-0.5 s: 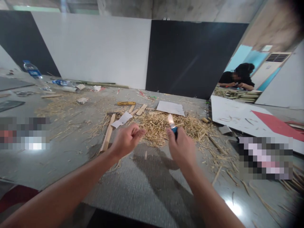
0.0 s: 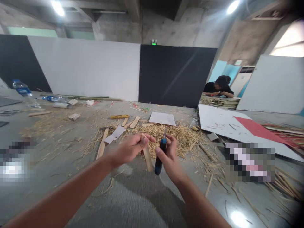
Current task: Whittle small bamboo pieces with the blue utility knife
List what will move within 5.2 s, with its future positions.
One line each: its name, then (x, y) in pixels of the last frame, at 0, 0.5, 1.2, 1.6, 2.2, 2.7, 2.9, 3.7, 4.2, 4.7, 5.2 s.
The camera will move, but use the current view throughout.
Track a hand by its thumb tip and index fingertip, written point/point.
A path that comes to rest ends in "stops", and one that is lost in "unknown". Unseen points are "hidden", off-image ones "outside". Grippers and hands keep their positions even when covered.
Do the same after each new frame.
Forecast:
blue and black utility knife: (161, 154) (160, 155) (148, 111) (138, 111) (143, 119) (146, 120) (146, 119) (148, 120) (150, 121) (147, 115) (141, 110)
short flat bamboo piece: (147, 155) (168, 144) (175, 119) (160, 113) (159, 116) hidden hidden hidden hidden (166, 116) (170, 129)
left hand: (149, 139)/(150, 147) (163, 136)/(163, 139) (155, 111)/(157, 110) (141, 114)/(149, 102) (145, 124)/(152, 110) (147, 123)/(151, 115) (148, 123)/(151, 118) (151, 124)/(153, 121) (152, 124)/(146, 127) (150, 119)/(145, 122) (146, 112)/(143, 110)
right hand: (157, 147)/(164, 137) (159, 147)/(159, 135) (173, 121)/(170, 117) (159, 113)/(153, 112) (155, 117)/(151, 118) (154, 117)/(155, 125) (154, 116)/(157, 125) (155, 117)/(159, 123) (156, 117)/(161, 125) (159, 113)/(165, 125) (155, 115)/(162, 120)

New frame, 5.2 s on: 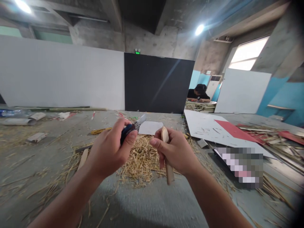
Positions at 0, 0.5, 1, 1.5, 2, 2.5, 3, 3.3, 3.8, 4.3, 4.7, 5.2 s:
blue and black utility knife: (129, 130) (138, 142) (141, 147) (142, 145) (128, 127) (134, 139) (138, 144) (141, 144) (128, 130) (127, 131) (135, 140) (139, 142)
short flat bamboo piece: (167, 154) (165, 145) (160, 139) (158, 137) (162, 138) (160, 142) (157, 139) (156, 139) (155, 143) (156, 146) (153, 137) (155, 137)
left hand: (135, 133)/(132, 129) (144, 150)/(144, 142) (146, 152)/(145, 146) (145, 151)/(136, 151) (132, 134)/(126, 139) (139, 145)/(131, 147) (142, 152)/(135, 150) (137, 153)/(136, 151) (132, 137)/(127, 137) (131, 135)/(127, 136) (139, 146)/(133, 143) (136, 150)/(133, 146)
right hand: (148, 138)/(155, 141) (145, 150)/(164, 147) (145, 146)/(158, 149) (146, 144)/(157, 147) (151, 134)/(161, 146) (141, 150)/(159, 148) (142, 153)/(154, 150) (136, 157)/(154, 151) (136, 149)/(157, 151) (148, 139)/(150, 136) (142, 148)/(153, 148) (137, 154)/(155, 149)

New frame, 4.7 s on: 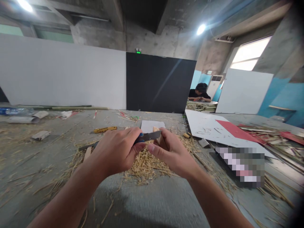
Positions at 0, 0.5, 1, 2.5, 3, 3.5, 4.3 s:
short flat bamboo piece: (157, 135) (159, 135) (163, 139) (161, 141) (162, 142) (163, 139) (167, 151)
left hand: (144, 144)/(137, 142) (140, 148)/(137, 144) (139, 139)/(134, 139) (141, 147)/(136, 146) (141, 147)/(137, 145) (146, 144)/(138, 145) (145, 139)/(139, 141)
right hand: (147, 146)/(157, 146) (142, 151)/(159, 147) (146, 140)/(163, 148) (142, 147)/(160, 150) (143, 145)/(159, 149) (145, 142)/(161, 148) (151, 142)/(161, 151)

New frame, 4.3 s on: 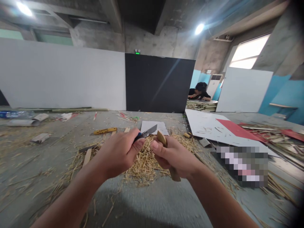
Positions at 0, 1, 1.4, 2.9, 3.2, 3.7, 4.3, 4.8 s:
blue and black utility knife: (139, 136) (143, 140) (143, 139) (143, 138) (145, 140) (145, 141) (146, 138) (114, 118)
short flat bamboo piece: (167, 152) (162, 142) (164, 140) (164, 137) (162, 139) (160, 136) (161, 136) (173, 129)
left hand: (145, 140)/(139, 142) (144, 147)/(137, 148) (147, 145)/(138, 148) (146, 143)/(140, 145) (150, 146)/(140, 149) (145, 149)/(141, 149) (146, 145)/(141, 146) (120, 121)/(117, 129)
right hand: (150, 143)/(161, 152) (144, 145)/(158, 149) (147, 143)/(163, 149) (152, 139)/(157, 144) (154, 144)/(154, 143) (145, 150)/(154, 148) (146, 143)/(158, 145) (155, 133)/(169, 137)

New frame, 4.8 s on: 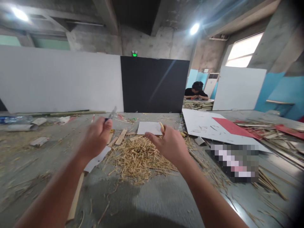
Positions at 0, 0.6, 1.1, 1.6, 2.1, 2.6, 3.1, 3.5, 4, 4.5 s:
blue and black utility knife: (106, 120) (135, 178) (136, 188) (135, 185) (129, 185) (130, 181) (131, 177) (133, 182) (130, 181) (130, 178)
short flat bamboo piece: (162, 129) (154, 171) (146, 185) (147, 181) (149, 188) (149, 180) (149, 178) (150, 185) (148, 183) (148, 177)
left hand: (113, 123)/(110, 131) (140, 181)/(137, 182) (147, 190)/(139, 191) (143, 190)/(140, 187) (138, 185)/(135, 188) (137, 178)/(135, 180) (135, 178)/(131, 181) (139, 185)/(135, 188) (136, 183)/(133, 186) (135, 179)/(131, 181)
right hand: (146, 134)/(160, 137) (149, 176)/(151, 177) (138, 201)/(143, 193) (136, 194)/(148, 194) (137, 186)/(145, 188) (139, 178)/(145, 184) (137, 181)/(149, 186) (135, 187)/(146, 192) (136, 183)/(145, 189) (136, 181)/(148, 187)

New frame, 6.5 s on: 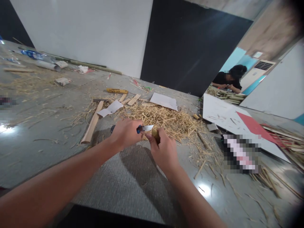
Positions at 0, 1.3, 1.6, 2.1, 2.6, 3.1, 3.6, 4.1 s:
blue and black utility knife: (138, 129) (138, 132) (138, 131) (139, 135) (138, 132) (139, 135) stops
short flat bamboo piece: (156, 135) (157, 139) (156, 138) (156, 140) (157, 138) (158, 140) (158, 142) (157, 143)
left hand: (142, 132)/(137, 133) (143, 134)/(139, 136) (142, 134)/(138, 134) (145, 137)/(140, 139) (145, 133)/(138, 135) (145, 138)/(140, 138) stops
right hand: (148, 135)/(154, 141) (147, 133)/(155, 145) (143, 136)/(155, 145) (144, 135)/(154, 145) (149, 132)/(155, 146) (143, 138)/(153, 146) stops

